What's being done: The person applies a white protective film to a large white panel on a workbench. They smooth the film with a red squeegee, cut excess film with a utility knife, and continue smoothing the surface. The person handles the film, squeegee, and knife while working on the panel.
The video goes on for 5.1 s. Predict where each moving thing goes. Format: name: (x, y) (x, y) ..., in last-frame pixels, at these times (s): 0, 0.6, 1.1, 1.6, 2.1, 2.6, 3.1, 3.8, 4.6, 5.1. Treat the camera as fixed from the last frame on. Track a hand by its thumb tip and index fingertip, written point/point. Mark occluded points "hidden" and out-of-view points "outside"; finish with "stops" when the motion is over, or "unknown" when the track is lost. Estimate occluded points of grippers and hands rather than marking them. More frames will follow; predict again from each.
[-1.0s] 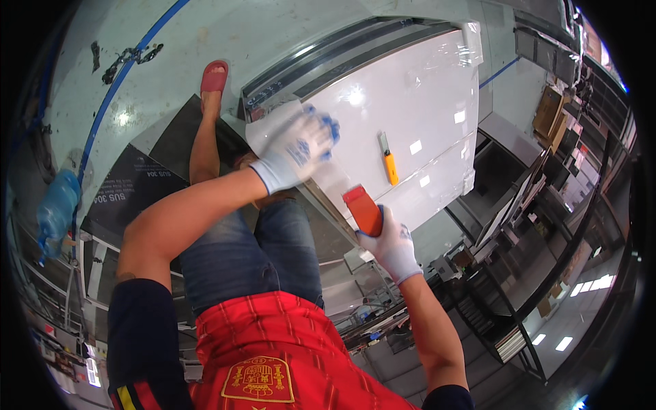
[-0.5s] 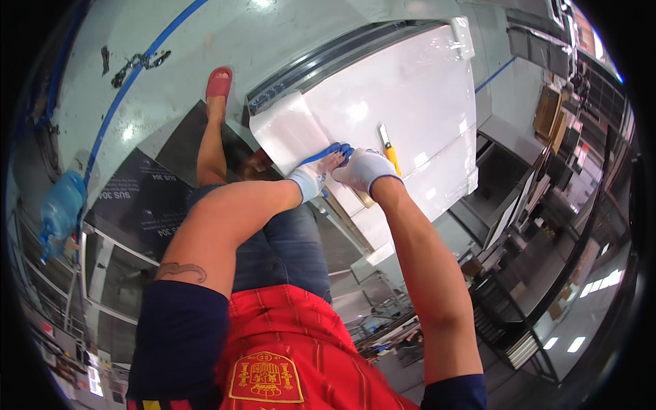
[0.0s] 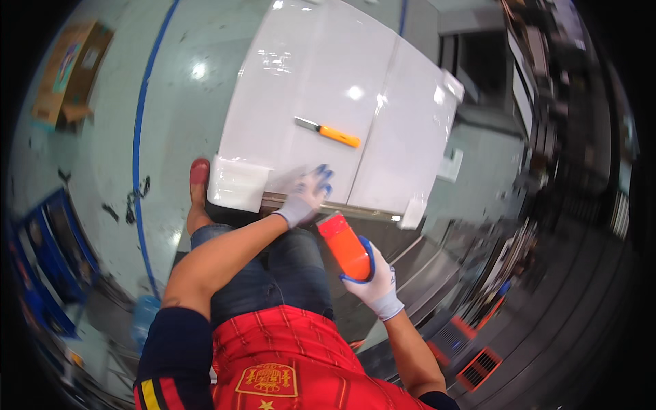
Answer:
orange-red tape dispenser: (345, 247) (241, 282) (240, 235) (241, 219) (236, 221) (232, 229) (233, 197) (231, 231) (230, 274) (219, 263)
left hand: (330, 188)/(330, 176) (236, 235)/(236, 236) (267, 86)/(270, 84) (262, 104)/(278, 73) (266, 124)/(277, 86) (237, 158)/(254, 132) (217, 170)/(233, 176) (208, 196)/(232, 178) (228, 243)/(231, 248) (235, 110)/(241, 108)
right hand: (343, 277)/(364, 238) (222, 307)/(260, 282) (221, 253)/(254, 238) (227, 236)/(255, 222) (220, 241)/(249, 229) (217, 243)/(240, 233) (223, 204)/(246, 195) (227, 192)/(241, 186) (219, 291)/(246, 274) (205, 284)/(233, 264)

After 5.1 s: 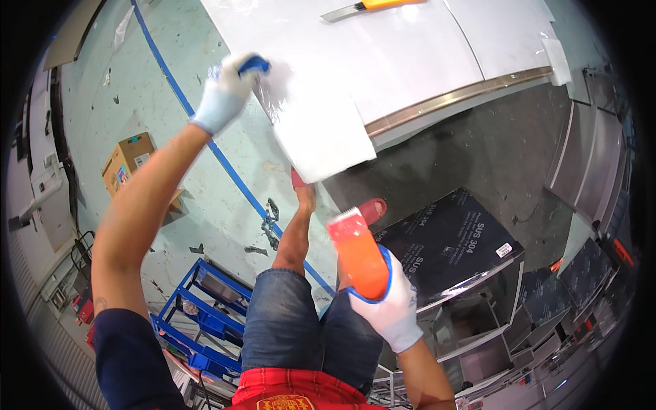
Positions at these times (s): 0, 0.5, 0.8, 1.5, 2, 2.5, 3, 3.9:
orange-red tape dispenser: (360, 255) (363, 234) (359, 230) (349, 179) (369, 195) (390, 212) (386, 263) (384, 242)
left hand: (256, 73)/(263, 67) (259, 46)/(239, 20) (298, 88)/(294, 47) (276, 167)/(326, 163) (287, 185)/(320, 144) (300, 172)/(331, 144) (367, 234)/(376, 239) (269, 51)/(273, 44)
right hand: (350, 291)/(380, 248) (354, 264)/(380, 231) (351, 260)/(379, 226) (341, 191)/(359, 170) (329, 161)/(338, 142) (374, 232)/(400, 211) (380, 296)/(407, 257) (372, 275)/(403, 235)

